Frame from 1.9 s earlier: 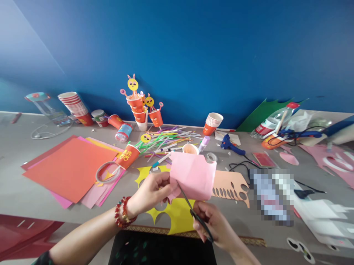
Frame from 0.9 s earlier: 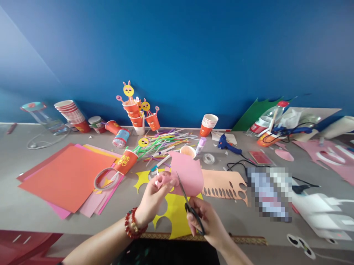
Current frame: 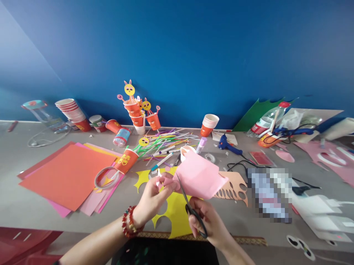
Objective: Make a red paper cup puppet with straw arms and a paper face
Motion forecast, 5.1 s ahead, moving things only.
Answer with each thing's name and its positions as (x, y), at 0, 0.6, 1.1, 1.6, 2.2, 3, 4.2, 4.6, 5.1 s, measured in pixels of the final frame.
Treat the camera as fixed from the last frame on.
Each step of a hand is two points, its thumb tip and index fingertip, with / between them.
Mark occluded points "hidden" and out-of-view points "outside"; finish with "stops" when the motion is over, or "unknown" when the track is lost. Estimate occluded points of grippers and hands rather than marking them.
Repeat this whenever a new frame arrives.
black-handled scissors: (189, 206) (190, 207) (191, 207) (190, 208) (190, 208) (201, 200) (254, 160) (223, 159) (216, 176)
pink paper sheet: (199, 175) (203, 179) (204, 184) (194, 181) (191, 186) (191, 188) (235, 150) (215, 151) (216, 152)
small pink paper circle: hidden hidden hidden hidden hidden (180, 191) (156, 171) (157, 172) (163, 173)
left hand: (178, 182)/(175, 191) (178, 182)/(177, 189) (179, 184)/(180, 189) (175, 182)/(176, 189) (177, 183)/(177, 193) (186, 192)/(188, 195) (161, 171)/(162, 179) (162, 172)/(162, 182) (170, 174)/(170, 183)
right hand: (188, 216)/(192, 216) (189, 216)/(192, 216) (190, 216)/(182, 201) (192, 219)/(191, 220) (191, 217)/(190, 219) (191, 201)/(197, 201) (252, 159)/(258, 154) (221, 163)/(225, 162) (204, 177)/(210, 174)

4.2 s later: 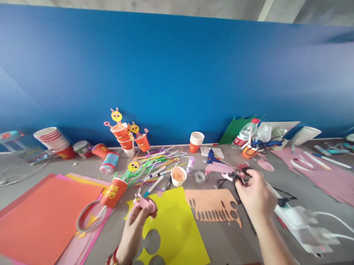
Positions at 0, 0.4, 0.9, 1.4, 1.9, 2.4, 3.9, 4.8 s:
black-handled scissors: (238, 177) (212, 177) (205, 200) (178, 208) (173, 223) (170, 222) (171, 222) (173, 227)
pink paper sheet: (220, 169) (203, 171) (204, 175) stops
small pink paper circle: (145, 204) (147, 204) (152, 206) (163, 213) (156, 196) (157, 199) (160, 200) (160, 202)
left hand: (151, 204)/(152, 212) (152, 205)/(152, 215) (160, 207)/(160, 217) (167, 216)/(166, 225) (158, 202)/(157, 203) (160, 202)/(161, 206) (163, 203)/(163, 210) (163, 206)/(164, 210)
right hand: (236, 177)/(240, 171) (210, 182)/(214, 181) (195, 203)/(200, 199) (168, 218)/(173, 210) (168, 231)/(176, 232) (168, 232)/(172, 235) (169, 230)/(173, 235) (171, 235)/(176, 239)

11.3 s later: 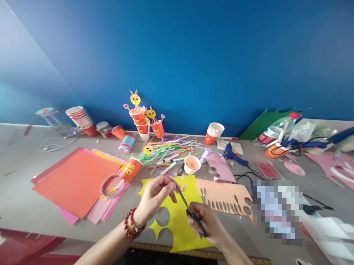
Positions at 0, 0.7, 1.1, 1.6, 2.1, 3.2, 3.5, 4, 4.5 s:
black-handled scissors: (189, 211) (197, 205) (192, 208) (190, 206) (185, 206) stops
small pink paper circle: (172, 186) (163, 179) (155, 176) (162, 182) (165, 186) (155, 176) stops
thin pink paper trimming: (181, 188) (172, 179) (163, 182) (174, 188) (184, 194) hidden hidden hidden hidden
left hand: (176, 182)/(177, 190) (166, 176)/(166, 182) (157, 174)/(155, 180) (164, 179)/(164, 183) (167, 183)/(167, 186) (155, 174)/(154, 180) stops
right hand: (186, 219)/(196, 220) (189, 212)/(200, 214) (201, 216)/(201, 207) (202, 214)/(201, 210) (186, 186)/(186, 192) (185, 180)/(182, 180) (184, 180)/(183, 182) (192, 163)/(190, 166) (180, 176)/(179, 178)

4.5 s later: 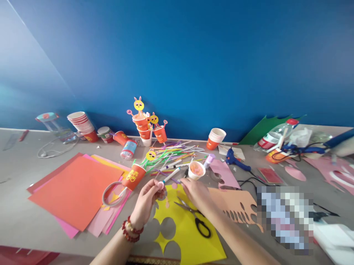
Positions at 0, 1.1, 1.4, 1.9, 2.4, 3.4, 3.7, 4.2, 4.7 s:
left hand: (162, 183)/(159, 189) (161, 183)/(159, 189) (162, 183)/(160, 189) (164, 183)/(161, 190) (164, 183)/(161, 190) (163, 183)/(161, 189) (162, 183)/(161, 188) (160, 180)/(159, 186) (167, 186)/(166, 192)
right hand: (184, 183)/(183, 185) (170, 204)/(169, 204) (171, 204)/(167, 198) (170, 204)/(167, 198) (172, 203)/(171, 199) (200, 169)/(202, 171) (192, 177)/(192, 181) (161, 218)/(158, 215) (185, 205)/(184, 206)

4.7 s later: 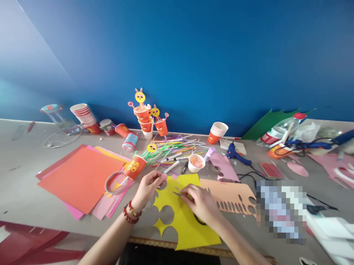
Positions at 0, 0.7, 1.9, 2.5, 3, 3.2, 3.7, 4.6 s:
small pink paper circle: (164, 177) (171, 193) stops
left hand: (167, 176)/(166, 182) (164, 187)/(167, 188) (145, 217)/(157, 210) (150, 209)/(159, 205) (148, 202)/(150, 202) (145, 200)/(148, 193) (144, 201)/(146, 198) (149, 190)/(150, 191)
right hand: (184, 194)/(182, 196) (176, 199)/(169, 195) stops

